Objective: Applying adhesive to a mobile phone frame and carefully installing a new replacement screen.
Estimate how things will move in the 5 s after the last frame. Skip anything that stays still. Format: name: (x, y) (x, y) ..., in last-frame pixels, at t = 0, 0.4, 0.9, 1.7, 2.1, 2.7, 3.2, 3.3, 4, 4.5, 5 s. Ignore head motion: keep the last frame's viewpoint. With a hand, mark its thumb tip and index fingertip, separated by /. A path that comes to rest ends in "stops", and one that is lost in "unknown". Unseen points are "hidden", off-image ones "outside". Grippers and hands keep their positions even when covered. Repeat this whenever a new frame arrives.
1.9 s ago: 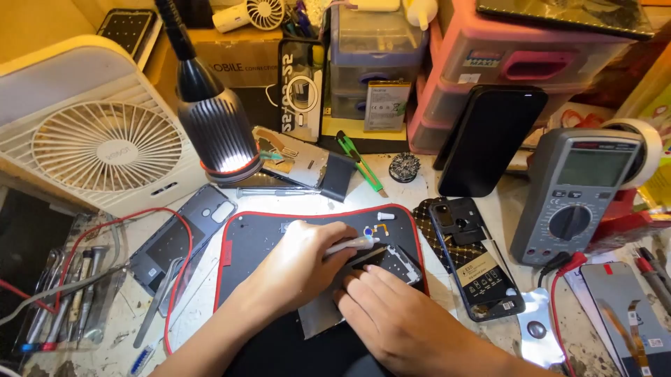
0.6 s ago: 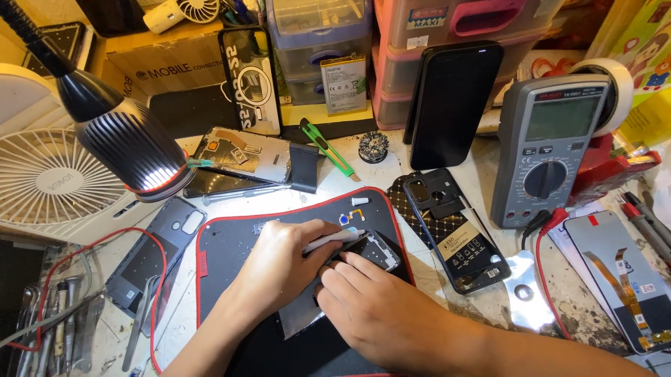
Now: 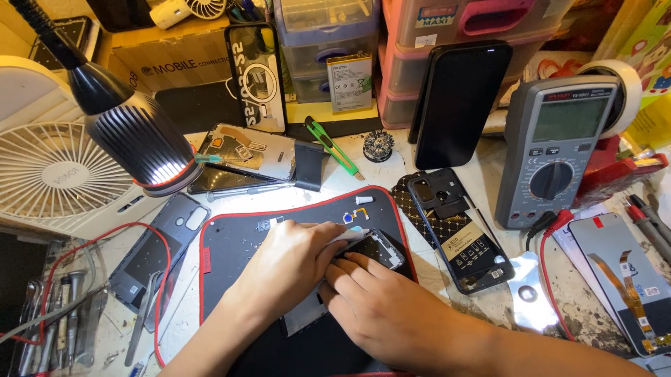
white adhesive tube: (340, 238) (346, 236) (347, 239) (345, 240) (343, 243) (340, 247) (336, 249) (335, 249) (332, 252) (328, 253) (326, 255)
left hand: (344, 239)/(333, 249) (344, 239)/(319, 256) (331, 244)/(317, 261) (317, 251)/(314, 264) (321, 250)/(313, 266) (313, 263)/(312, 269) (308, 262)/(305, 270) (310, 262)/(305, 271) (313, 262)/(302, 273) (307, 268)/(301, 277) (307, 271)/(297, 279)
right hand: (334, 306)/(317, 282) (350, 312)/(332, 296) (339, 307)/(326, 289) (337, 308)/(323, 288) (340, 308)/(319, 287) (338, 309)/(313, 287) (341, 309)/(317, 287) (339, 310)/(318, 289) (353, 306)/(349, 303) (336, 309)/(320, 292) (330, 316)/(308, 291)

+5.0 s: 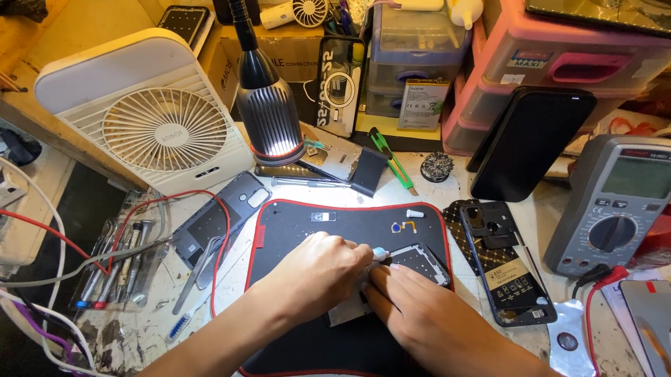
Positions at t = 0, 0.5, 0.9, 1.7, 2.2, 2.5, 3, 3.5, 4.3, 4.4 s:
white adhesive tube: (375, 256) (372, 257) (369, 258) (363, 260) (360, 261) (359, 261) (355, 263) (353, 264) (348, 266) (348, 266)
left hand: (354, 266)/(345, 272) (345, 265)/(341, 274) (345, 268)/(342, 274) (333, 272)/(333, 277) (333, 272)/(331, 278) (333, 273)/(329, 279) (330, 274)/(326, 280) (325, 272)/(324, 281) (316, 278)/(319, 284) (317, 276)/(319, 284)
right hand: (374, 311)/(357, 283) (372, 307)/(364, 286) (374, 305)/(366, 285) (388, 310)/(368, 287) (387, 310)/(367, 288) (387, 311)/(366, 288) (390, 312)/(366, 288) stops

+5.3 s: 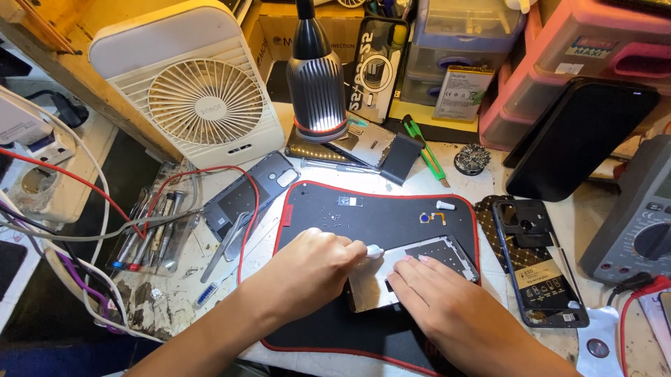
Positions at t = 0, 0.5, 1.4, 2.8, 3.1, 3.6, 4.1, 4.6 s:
white adhesive tube: (370, 252) (367, 252) (361, 256) (353, 258) (351, 258) (347, 260) (344, 260) (340, 261)
left hand: (331, 259)/(341, 267) (332, 258)/(338, 269) (327, 259)/(332, 270) (320, 260)/(322, 274) (317, 261)/(322, 274) (309, 263)/(315, 277) (311, 260)/(316, 277) (305, 263)/(308, 281)
right hand: (418, 301)/(391, 277) (418, 302)/(392, 277) (422, 301)/(393, 278) (426, 301)/(393, 278) (425, 302)/(392, 277) (424, 301)/(393, 277) (433, 308)/(394, 277) (430, 303)/(392, 278)

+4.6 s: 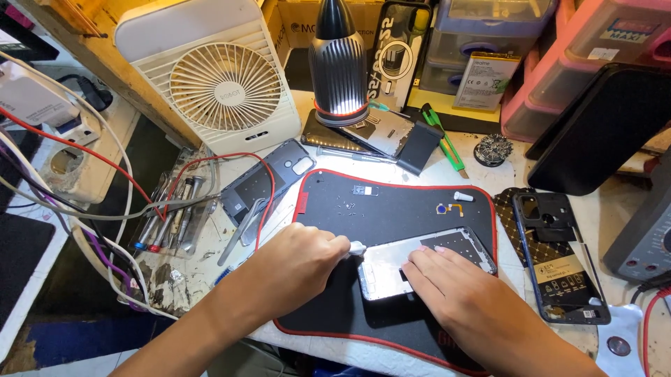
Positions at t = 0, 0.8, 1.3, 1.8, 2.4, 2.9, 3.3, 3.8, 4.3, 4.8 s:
white adhesive tube: (354, 248) (353, 250) (351, 251) (319, 257) (274, 218) (313, 230) (315, 233) (319, 235) stops
left hand: (320, 248)/(322, 266) (308, 251)/(317, 270) (308, 255)/(315, 273) (292, 269)/(285, 285) (279, 222)/(278, 228) (323, 229)/(339, 242) (326, 234)/(341, 247) (328, 234)/(340, 250) (329, 236)/(336, 255) (327, 239)/(335, 256)

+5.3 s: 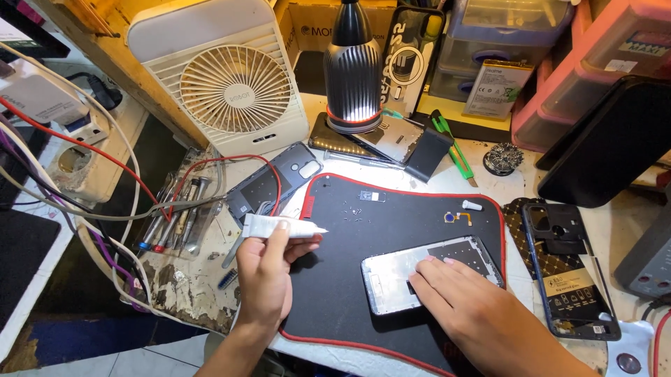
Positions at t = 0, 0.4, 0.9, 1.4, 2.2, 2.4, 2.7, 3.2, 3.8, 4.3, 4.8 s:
white adhesive tube: (281, 228) (332, 227) (347, 252) (352, 310) (287, 268) (313, 272) (329, 267) (332, 264) (338, 268) (349, 273) (358, 274)
silver and black phone frame: (431, 276) (427, 273) (422, 283) (432, 292) (435, 297) (435, 292) (436, 293) (437, 292) (439, 293) (435, 297) (433, 303)
blue fingerprint sensor with orange flex cable: (457, 218) (457, 218) (436, 215) (427, 216) (414, 216) stops
left hand: (283, 223)/(307, 226) (340, 227)/(359, 243) (357, 256)/(366, 270) (356, 311)/(374, 320) (292, 268)/(304, 255) (324, 269)/(327, 262) (338, 266)/(341, 253) (342, 264)/(344, 249) (348, 266)/(349, 256) (359, 272)/(357, 254) (367, 275)/(364, 258)
right hand: (443, 303)/(412, 280) (438, 300)/(415, 282) (457, 290)/(450, 304) (437, 295)/(444, 242) (426, 334)/(403, 254) (430, 329)/(406, 263) (429, 330)/(409, 259) (433, 329)/(416, 262) (432, 328)/(415, 260) (428, 333)/(416, 263) (424, 341)/(419, 273)

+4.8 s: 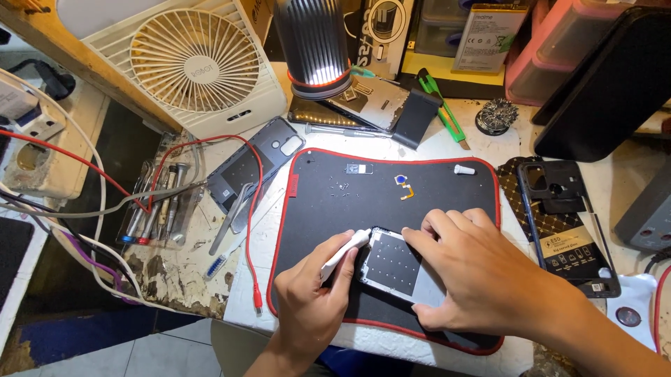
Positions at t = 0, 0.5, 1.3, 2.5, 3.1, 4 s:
white adhesive tube: (343, 252) (344, 254) (356, 256) (354, 263) (335, 266) (242, 242)
left hand: (352, 253)/(348, 235) (352, 255)/(349, 236) (363, 269)/(352, 242) (359, 270)/(351, 251) (343, 262)/(335, 247) (226, 228)/(242, 235)

